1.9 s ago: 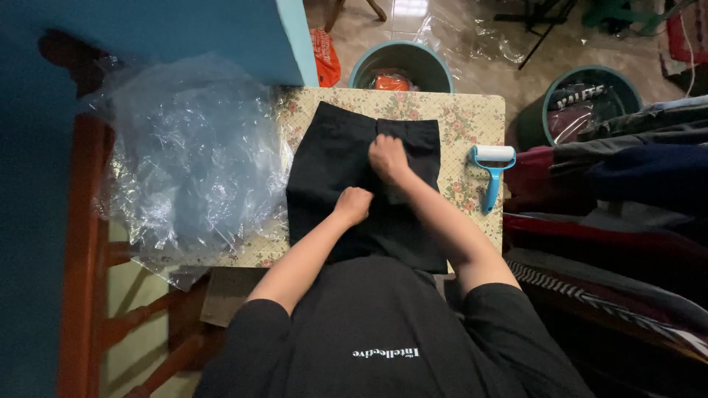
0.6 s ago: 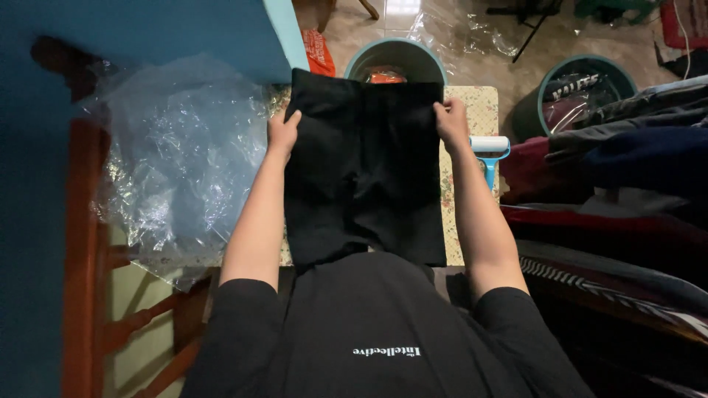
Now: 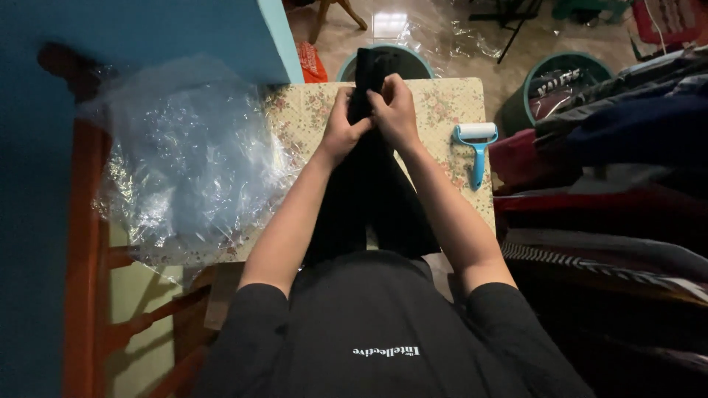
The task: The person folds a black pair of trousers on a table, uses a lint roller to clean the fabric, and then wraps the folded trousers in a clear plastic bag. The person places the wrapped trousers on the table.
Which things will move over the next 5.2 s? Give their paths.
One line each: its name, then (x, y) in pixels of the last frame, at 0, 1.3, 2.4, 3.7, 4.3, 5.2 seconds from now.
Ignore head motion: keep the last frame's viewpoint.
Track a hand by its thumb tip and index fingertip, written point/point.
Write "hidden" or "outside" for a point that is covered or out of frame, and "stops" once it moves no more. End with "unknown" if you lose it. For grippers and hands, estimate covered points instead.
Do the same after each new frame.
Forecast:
black trousers: (367, 171) (357, 162) (359, 160) (360, 163) stops
left hand: (373, 118)/(360, 94) (335, 108)/(328, 102) (340, 185)/(336, 189) (335, 201)/(337, 192) (316, 213)/(307, 196) (329, 222)/(329, 222)
right hand: (373, 89)/(384, 94) (379, 113)/(395, 97) (363, 220)/(381, 223) (396, 164)/(400, 164) (364, 214)/(363, 206) (372, 215)/(371, 202)

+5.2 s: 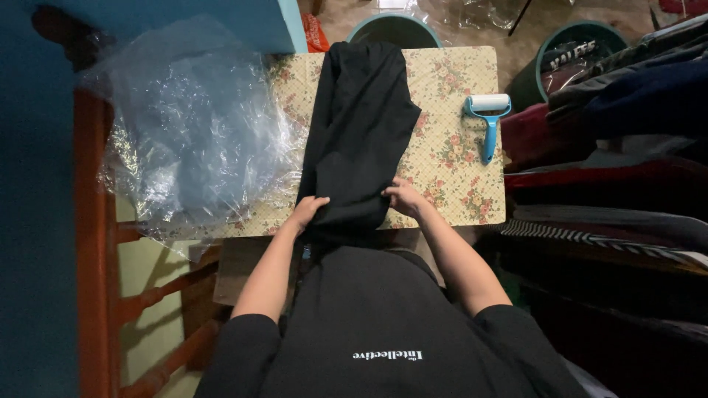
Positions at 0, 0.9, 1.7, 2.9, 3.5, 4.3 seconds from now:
black trousers: (358, 139) (377, 140) (369, 141) (366, 139) (369, 140) (362, 143)
left hand: (332, 199)/(333, 200) (348, 217)/(343, 219) (336, 176)/(335, 172) (334, 128)/(331, 128) (340, 104)/(332, 120) (323, 110)/(316, 122)
right hand: (376, 193)/(375, 180) (414, 170)/(416, 160) (394, 171)/(393, 165) (411, 117)/(414, 120) (418, 107)/(415, 112) (404, 106)/(409, 106)

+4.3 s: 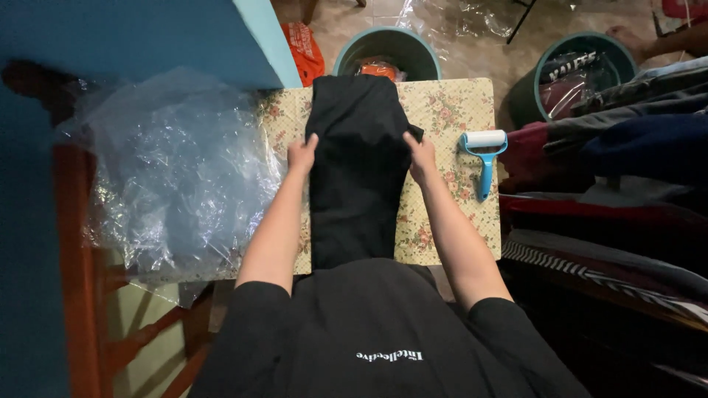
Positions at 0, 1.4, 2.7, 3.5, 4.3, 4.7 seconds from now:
left hand: (317, 133)/(310, 143) (328, 197)/(323, 196) (328, 194)/(317, 191) (317, 141)/(313, 136) (341, 123)/(327, 122) (345, 132)/(327, 132)
right hand: (400, 130)/(405, 128) (405, 184)/(406, 185) (403, 184)/(408, 186) (417, 159)/(418, 155) (409, 157)/(412, 148) (402, 151)/(405, 141)

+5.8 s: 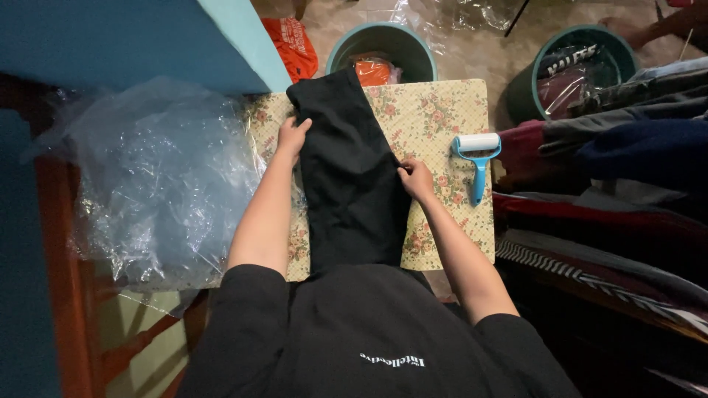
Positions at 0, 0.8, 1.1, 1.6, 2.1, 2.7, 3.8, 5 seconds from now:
black trousers: (354, 175) (353, 169) (352, 169) (355, 175) (356, 183) (357, 192) (356, 189) (346, 189)
blue lint roller: (479, 159) (479, 159) (479, 159) (479, 159) (479, 159) (479, 159) (364, 200) (328, 135)
left hand: (313, 115)/(296, 114) (315, 96)/(308, 94) (318, 130)/(302, 121) (318, 156)/(297, 146) (318, 189)/(303, 184) (316, 203)/(303, 194) (318, 197)/(307, 193) (313, 189)/(315, 191)
right hand: (398, 168)/(398, 163) (397, 167)/(400, 165) (392, 164)/(394, 167) (407, 180)/(414, 182) (404, 203)/(408, 198) (406, 208)/(413, 206) (360, 222)/(368, 211) (327, 157)/(332, 146)

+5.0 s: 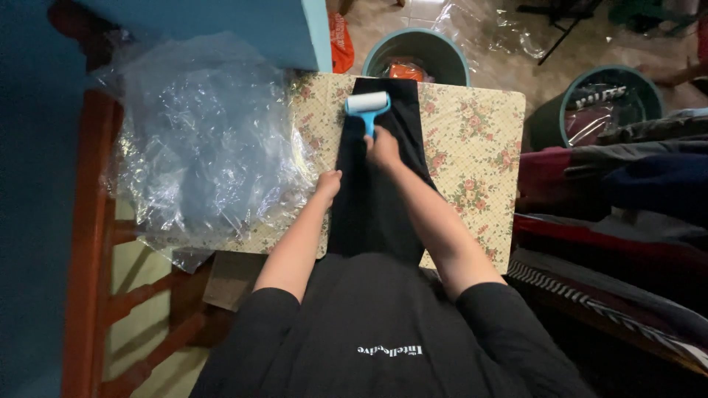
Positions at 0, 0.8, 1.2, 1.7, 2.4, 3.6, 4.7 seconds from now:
blue lint roller: (368, 116) (402, 159) (417, 129) (418, 174) (361, 203) (478, 167) (478, 167)
left hand: (341, 169)/(343, 172) (338, 174)/(337, 175) (339, 171)/(338, 172) (339, 173)/(336, 174) (332, 161)/(328, 172) (338, 196)/(332, 192) (339, 174)/(330, 161)
right hand: (365, 137)/(371, 128) (402, 179)/(404, 169) (414, 149)/(419, 150) (416, 195)/(417, 185) (360, 223)/(363, 217) (426, 201)/(453, 187) (428, 191)/(445, 180)

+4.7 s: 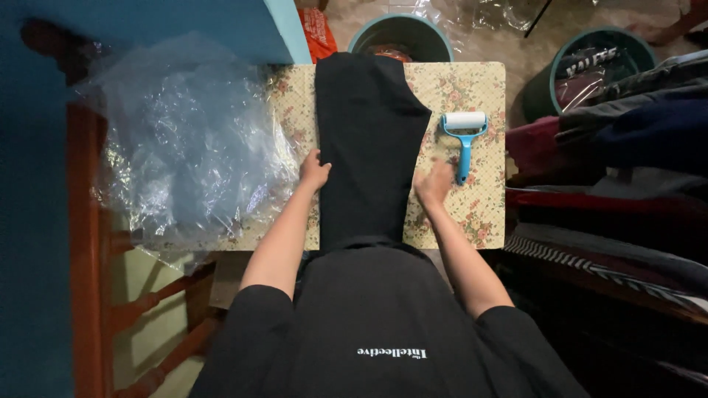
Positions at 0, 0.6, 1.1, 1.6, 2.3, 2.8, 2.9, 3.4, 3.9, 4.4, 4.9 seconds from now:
blue lint roller: (465, 138) (455, 140) (399, 147) (398, 122) (375, 98) (344, 149) (342, 121) (421, 115) (462, 141) stops
left hand: (329, 162)/(319, 150) (325, 168)/(322, 164) (326, 171)/(323, 167) (325, 169)/(322, 166) (325, 171)/(322, 168) (328, 174)/(326, 170) (328, 174)/(328, 171) (330, 172)/(325, 169) (330, 193)/(325, 191) (329, 175)/(325, 172) (334, 182)/(328, 178)
right hand: (419, 169)/(434, 156) (435, 167)/(439, 164) (395, 170)/(395, 166) (379, 146)/(388, 146) (369, 112)/(378, 112) (341, 169)/(348, 168) (338, 140)/(343, 141) (415, 138)/(418, 138) (438, 171)/(444, 168) (399, 167)/(402, 164) (400, 174)/(409, 164)

